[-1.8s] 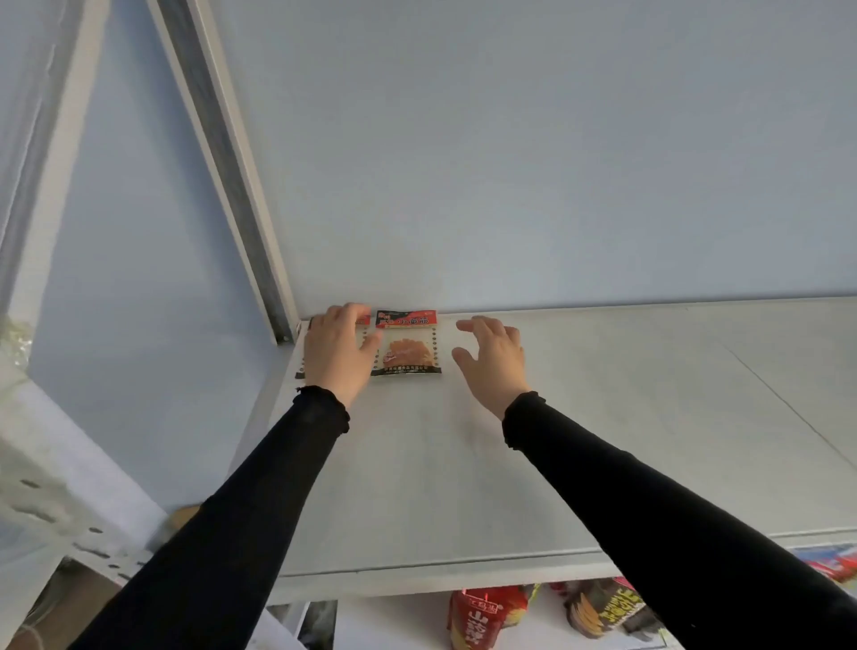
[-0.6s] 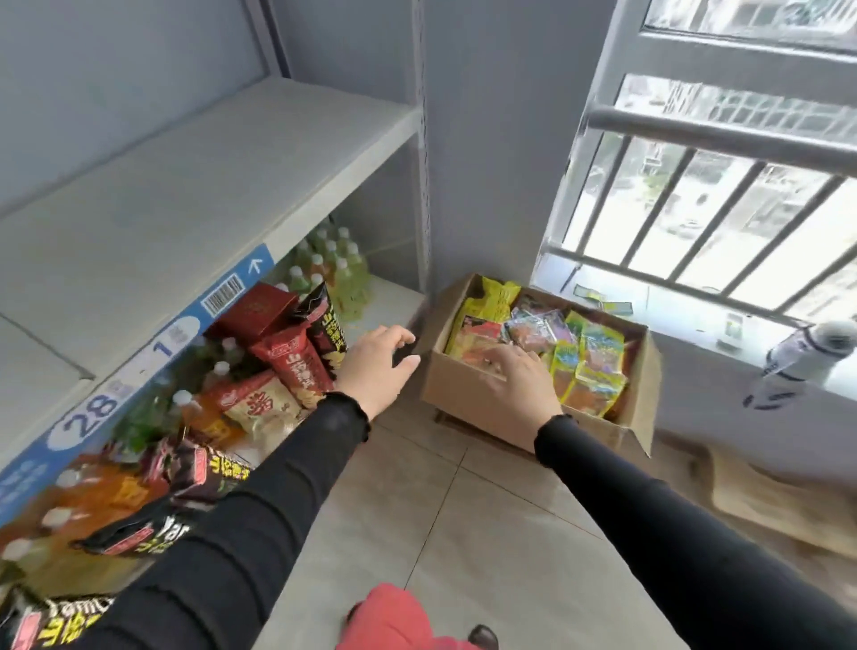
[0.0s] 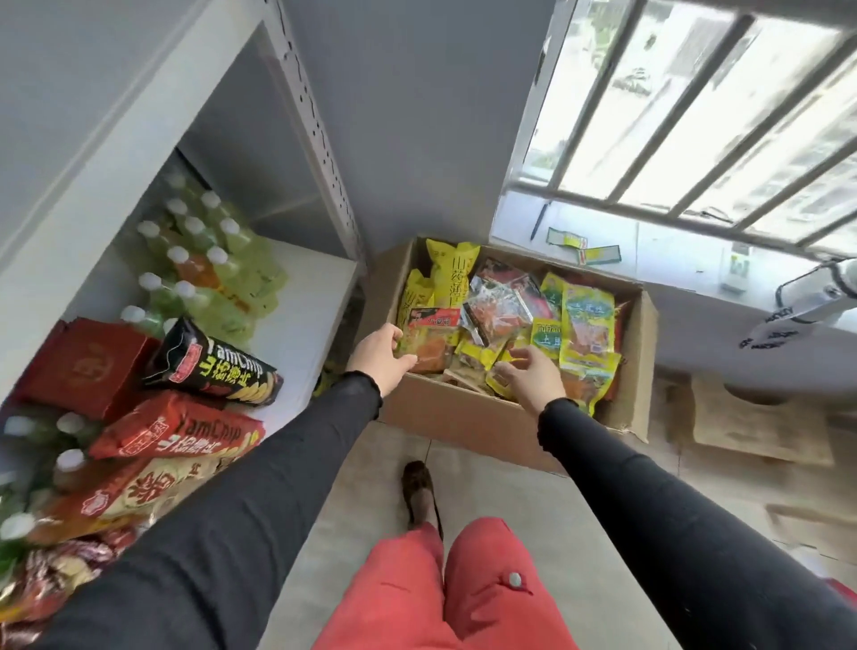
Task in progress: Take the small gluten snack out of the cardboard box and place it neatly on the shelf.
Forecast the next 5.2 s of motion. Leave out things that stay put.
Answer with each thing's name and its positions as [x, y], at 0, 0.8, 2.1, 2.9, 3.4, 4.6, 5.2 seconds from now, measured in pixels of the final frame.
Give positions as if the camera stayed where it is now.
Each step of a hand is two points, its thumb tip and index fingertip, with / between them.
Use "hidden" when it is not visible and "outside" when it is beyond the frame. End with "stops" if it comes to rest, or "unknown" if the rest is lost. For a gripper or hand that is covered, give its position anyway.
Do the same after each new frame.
red and clear gluten snack packet: [430, 338] [432, 328] outside hidden hidden hidden hidden
red and clear gluten snack packet: [495, 311] [495, 312] outside hidden hidden hidden hidden
left hand: [416, 355]/[399, 337] [417, 326]/[405, 317] outside unknown
right hand: [496, 364]/[509, 357] [490, 319]/[504, 339] outside unknown

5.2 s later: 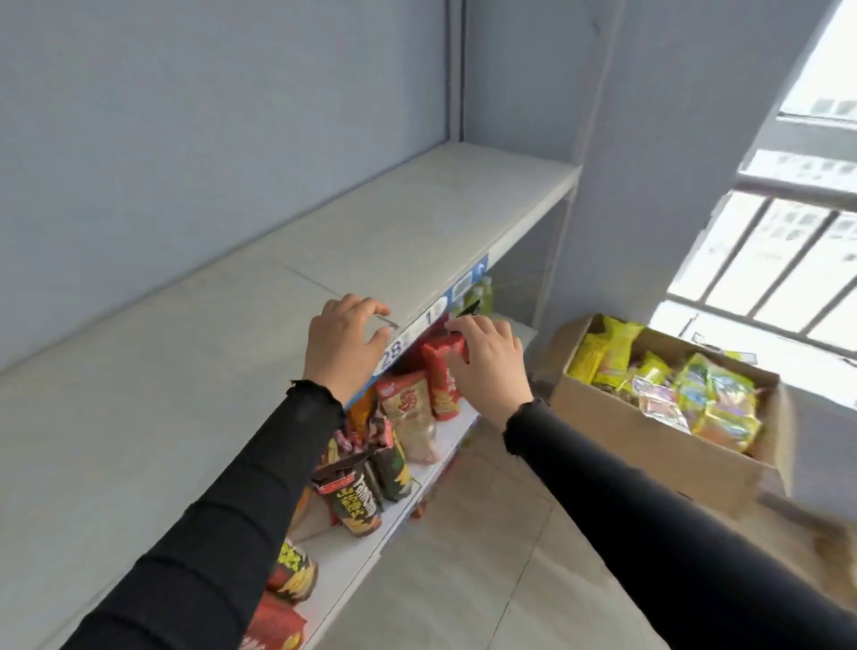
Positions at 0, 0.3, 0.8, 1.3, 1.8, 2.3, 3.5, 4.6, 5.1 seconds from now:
red and clear gluten snack packet: [659, 402] [659, 402] [659, 402] [656, 397] [670, 409] [729, 404] [645, 277] [101, 448] outside
red and clear gluten snack packet: hidden hidden hidden hidden hidden hidden [596, 267] outside outside
left hand: [382, 330]/[382, 318] [583, 329]/[580, 319] [644, 331]/[642, 328] [631, 366]/[628, 364] [640, 384]/[633, 382] [668, 367]/[657, 362] [594, 276]/[589, 271] outside outside
right hand: [452, 349]/[449, 324] [644, 347]/[638, 329] [706, 358]/[708, 354] [665, 392]/[697, 401] [682, 411]/[691, 415] [740, 408]/[745, 414] [659, 284]/[664, 281] [128, 461]/[127, 436] outside

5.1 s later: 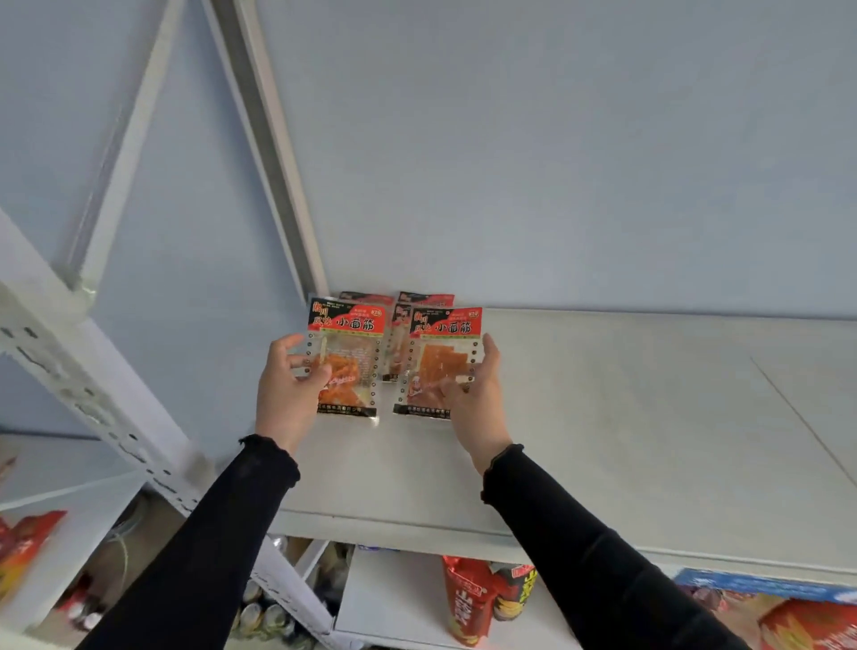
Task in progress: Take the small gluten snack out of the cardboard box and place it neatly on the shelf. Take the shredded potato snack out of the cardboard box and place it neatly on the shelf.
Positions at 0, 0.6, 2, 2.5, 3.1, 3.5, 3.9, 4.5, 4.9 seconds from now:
red and clear gluten snack packet: [439, 362] [416, 372] hidden hidden hidden hidden hidden hidden hidden
left hand: [327, 362]/[303, 335] [329, 368]/[333, 348] outside outside outside outside outside outside outside
right hand: [450, 382]/[483, 333] [430, 387]/[431, 357] outside outside outside outside outside outside outside

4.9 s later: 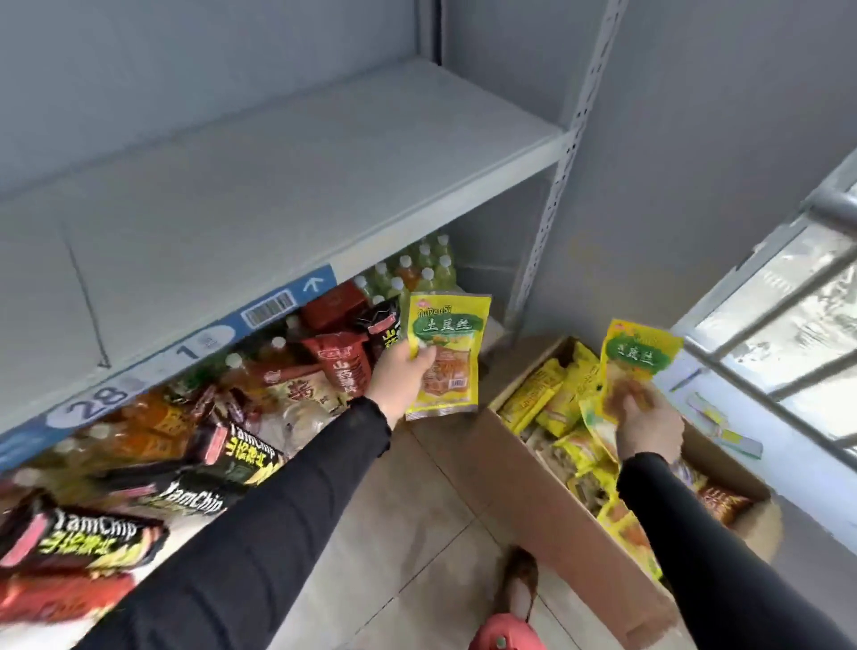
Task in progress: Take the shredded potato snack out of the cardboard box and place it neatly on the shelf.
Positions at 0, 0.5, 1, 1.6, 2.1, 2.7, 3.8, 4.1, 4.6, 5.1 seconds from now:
yellow and green shredded potato packet: [632, 371] [138, 234] outside outside outside outside stops
yellow and green shredded potato packet: [446, 352] outside outside outside outside outside stops
yellow and green shredded potato packet: [661, 533] [661, 533] [661, 533] [661, 533] [661, 533] [661, 533] [661, 533] [661, 533] [662, 524] [642, 527]
left hand: [431, 347]/[429, 366] outside outside outside outside outside [625, 484]/[620, 461] [642, 475]/[630, 462] [625, 459]/[608, 463] [612, 441]/[602, 450]
right hand: [623, 389]/[620, 381] [133, 286]/[109, 253] outside outside outside outside/[1, 285] [675, 528]/[680, 507] [682, 534]/[701, 525] [659, 536]/[691, 562] [642, 536]/[667, 578]

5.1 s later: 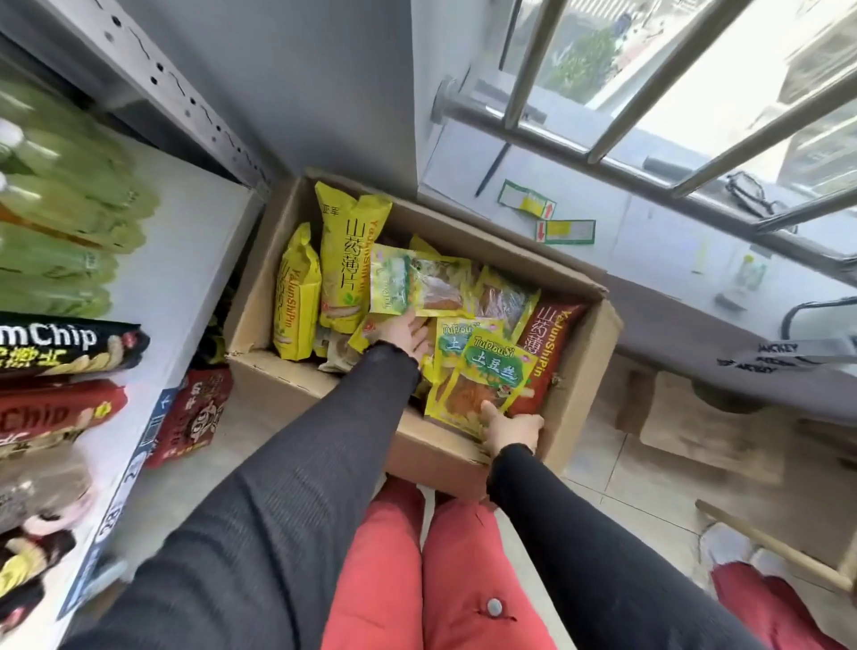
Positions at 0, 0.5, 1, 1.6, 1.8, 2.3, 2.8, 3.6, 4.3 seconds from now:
yellow and green shredded potato packet: [481, 383] [436, 341] outside hidden hidden hidden hidden hidden hidden
yellow and green shredded potato packet: [420, 283] [302, 285] outside hidden hidden hidden hidden hidden hidden
left hand: [412, 312]/[414, 320] [303, 315]/[305, 323] outside unknown
right hand: [480, 399]/[515, 421] [449, 358]/[464, 357] outside unknown

